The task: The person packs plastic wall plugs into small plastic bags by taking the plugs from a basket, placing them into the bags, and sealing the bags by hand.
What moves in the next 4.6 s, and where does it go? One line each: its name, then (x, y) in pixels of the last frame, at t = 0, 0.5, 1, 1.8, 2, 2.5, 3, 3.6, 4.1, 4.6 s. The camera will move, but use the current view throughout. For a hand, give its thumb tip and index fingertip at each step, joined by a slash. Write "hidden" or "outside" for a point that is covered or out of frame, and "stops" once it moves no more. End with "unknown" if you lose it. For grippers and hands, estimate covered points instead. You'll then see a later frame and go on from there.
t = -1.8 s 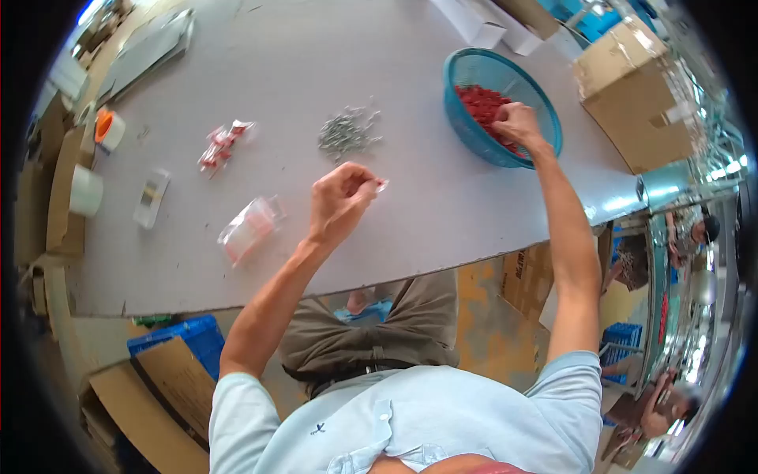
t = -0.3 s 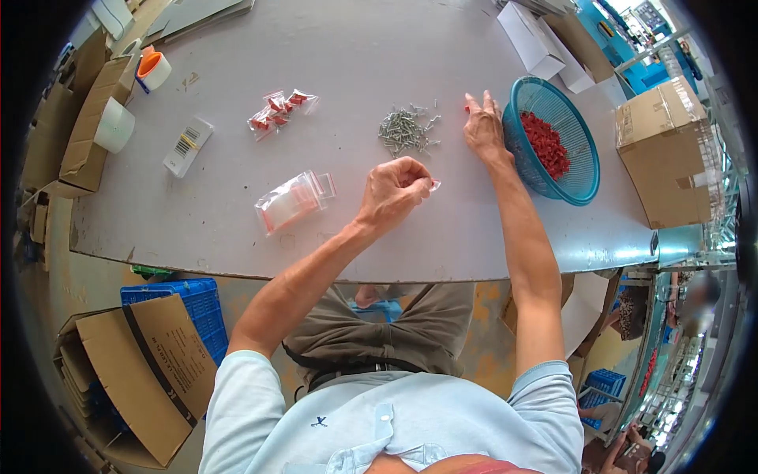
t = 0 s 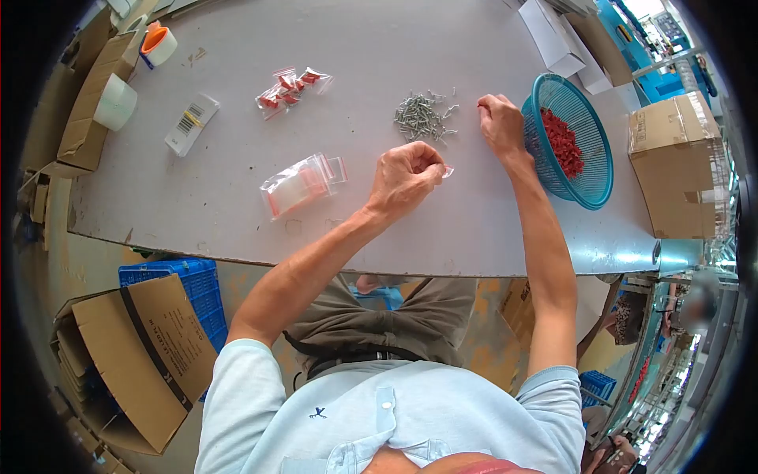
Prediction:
small clear zip bag: (445, 171) (451, 175) (452, 180) (454, 188) (462, 193) (456, 200) (457, 202) (436, 169) (315, 101) (315, 101)
small clear zip bag: hidden hidden hidden hidden hidden hidden hidden hidden (328, 175) (356, 178)
red plastic wall plugs: (480, 108) (454, 178) (455, 184) (456, 195) (461, 198) (452, 205) (454, 206) (432, 173) (310, 102) (310, 102)
left hand: (440, 169)/(441, 170) (446, 172)/(446, 170) (450, 180)/(452, 177) (448, 171)/(446, 178) (458, 173)/(455, 172) (459, 196)/(455, 192) (452, 195)/(453, 188) (458, 235)/(446, 229) (330, 221)/(327, 206) (330, 215)/(329, 191)
right hand: (484, 106)/(481, 103) (459, 181)/(461, 166) (456, 182)/(455, 180) (465, 194)/(465, 191) (469, 192)/(470, 191) (469, 197)/(465, 196) (469, 198)/(468, 196) (442, 170)/(441, 175) (345, 165)/(344, 143) (378, 170)/(375, 162)

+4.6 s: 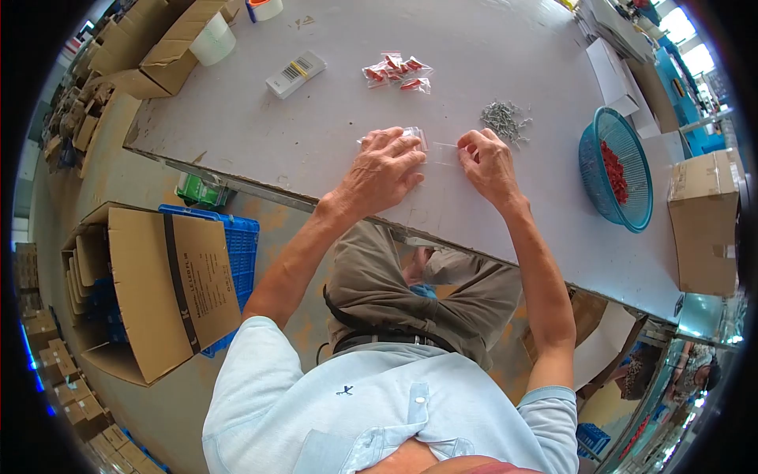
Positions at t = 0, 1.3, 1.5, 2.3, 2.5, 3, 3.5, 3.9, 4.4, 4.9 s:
small clear zip bag: (445, 154) (514, 195) (520, 207) (519, 192) (521, 183) (521, 184) (520, 183) (524, 182) (522, 182) (521, 175)
left hand: (419, 178)/(424, 156) (500, 197)/(499, 192) (517, 180)/(519, 171) (515, 192)/(510, 192) (516, 193)/(512, 192) (518, 196)/(514, 190) stops
right hand: (465, 152)/(463, 145) (526, 200)/(522, 200) (530, 208)/(528, 210) (522, 203)/(520, 202) (521, 201)/(518, 197) (524, 191)/(517, 189) (523, 192)/(517, 190) (525, 193)/(519, 190) stops

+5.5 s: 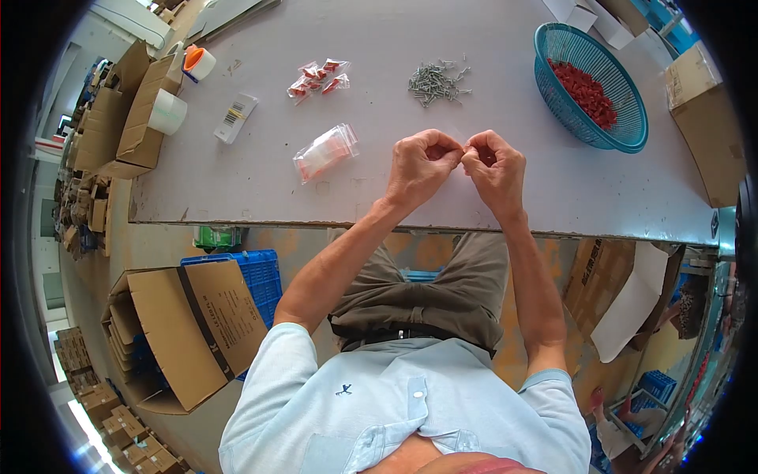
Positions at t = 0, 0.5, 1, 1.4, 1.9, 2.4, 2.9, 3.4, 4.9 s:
small clear zip bag: (463, 148) (462, 143) (456, 127) (451, 130) (443, 126) (442, 113) (430, 108) (428, 109) (433, 122)
small metal screw: hidden hidden hidden hidden (434, 90) (447, 88) (447, 95) (427, 117) (433, 123)
left hand: (460, 153)/(458, 148) (451, 139)/(447, 139) (446, 131)/(446, 129) (437, 132)/(438, 126) (435, 126)/(434, 122) (427, 119)/(428, 116) (419, 115)/(420, 112) (417, 112)/(416, 112) (426, 122)/(424, 119)
right hand: (467, 149)/(467, 150) (470, 148)/(471, 150) (470, 147)/(470, 148) (450, 99)/(442, 85) (438, 90)/(434, 88) (451, 88)/(446, 82) (450, 88)/(448, 81) (435, 119)/(436, 111) (436, 124)/(434, 115)

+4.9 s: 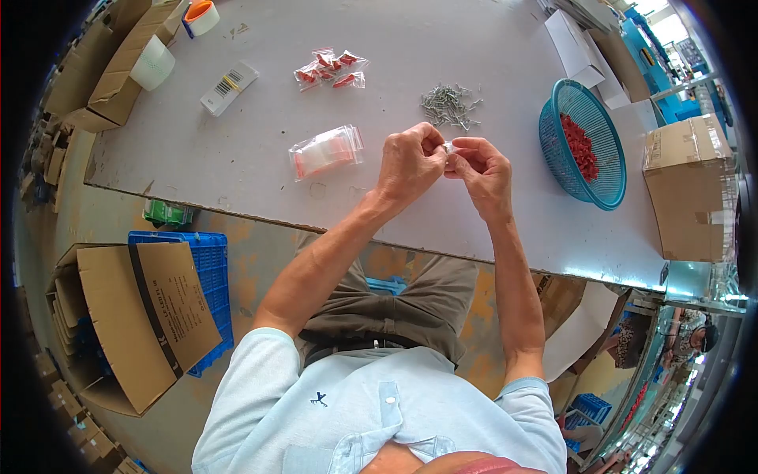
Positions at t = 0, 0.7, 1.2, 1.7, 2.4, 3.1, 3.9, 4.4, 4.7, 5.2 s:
small clear zip bag: (449, 149) (451, 152) (450, 144) (455, 156) (484, 169) (495, 159) (489, 156) (492, 162) (491, 168) (489, 162)
small metal screw: hidden (465, 126) (464, 147) (455, 151) hidden hidden hidden hidden hidden hidden
left hand: (442, 147)/(440, 144) (441, 151)/(441, 149) (440, 145)/(439, 143) (450, 154)/(450, 148) (475, 167)/(475, 165) (486, 159)/(487, 157) (481, 156)/(481, 151) (485, 158)/(489, 154) (485, 162)/(490, 160) (483, 157)/(484, 158)
right hand: (452, 152)/(452, 143) (469, 131)/(472, 126) (467, 150)/(467, 147) (459, 147)/(460, 145) (590, 149)/(588, 146) (574, 152)/(576, 145) (494, 164)/(497, 160) (497, 163)/(494, 160) (500, 163)/(494, 160) (502, 167)/(503, 170)

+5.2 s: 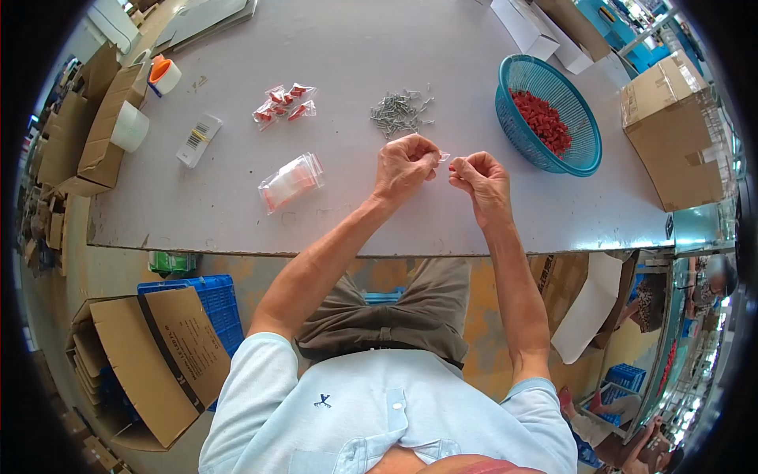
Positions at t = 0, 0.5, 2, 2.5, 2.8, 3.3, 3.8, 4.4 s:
small clear zip bag: (443, 158) (442, 162) (454, 180) (452, 184) (450, 184) (452, 186) (405, 142) (299, 115)
red plastic wall plugs: (452, 171) (445, 158) (450, 184) (447, 187) (448, 187) (448, 189) (406, 146) (294, 117)
left hand: (435, 154)/(437, 154) (439, 158)/(441, 157) (453, 172)/(453, 168) (453, 175)/(454, 170) (450, 174)/(451, 170) (445, 174)/(446, 173) (388, 130)/(395, 127) (298, 178)/(294, 157)
right hand: (457, 159)/(459, 162) (449, 162)/(451, 155) (465, 174)/(464, 174) (461, 175)/(459, 172) (459, 173)/(456, 172) (463, 176)/(461, 177) (463, 172)/(459, 164) (334, 171)/(326, 155)

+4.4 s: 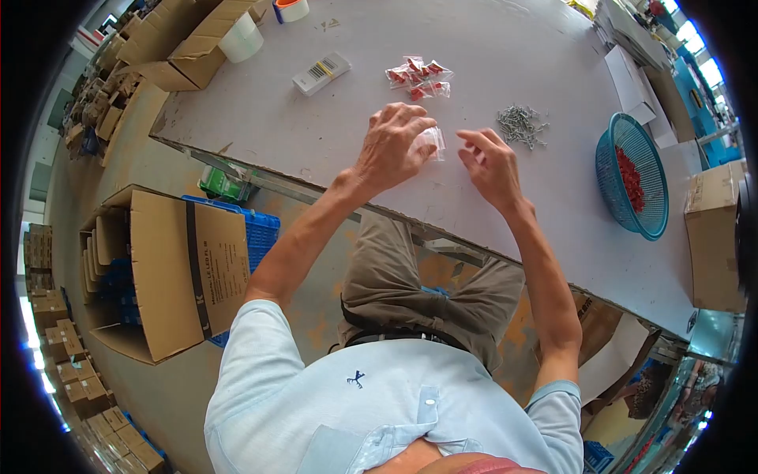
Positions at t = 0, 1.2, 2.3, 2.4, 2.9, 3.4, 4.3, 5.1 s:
small clear zip bag: hidden hidden hidden hidden hidden (445, 141) (530, 162) (522, 174)
left hand: (429, 144)/(434, 123) (428, 150)/(438, 125) (431, 139)/(436, 124) (432, 141)/(438, 124) (428, 145)/(442, 125) (436, 141)/(439, 118) (500, 164)/(491, 152) (468, 153)/(463, 150)
right hand: (462, 151)/(459, 134) (440, 138)/(437, 132) (445, 154)/(445, 150) (446, 157)/(446, 151) (459, 151)/(455, 140) (455, 137)/(452, 139) (544, 171)/(543, 168) (526, 178)/(528, 181)

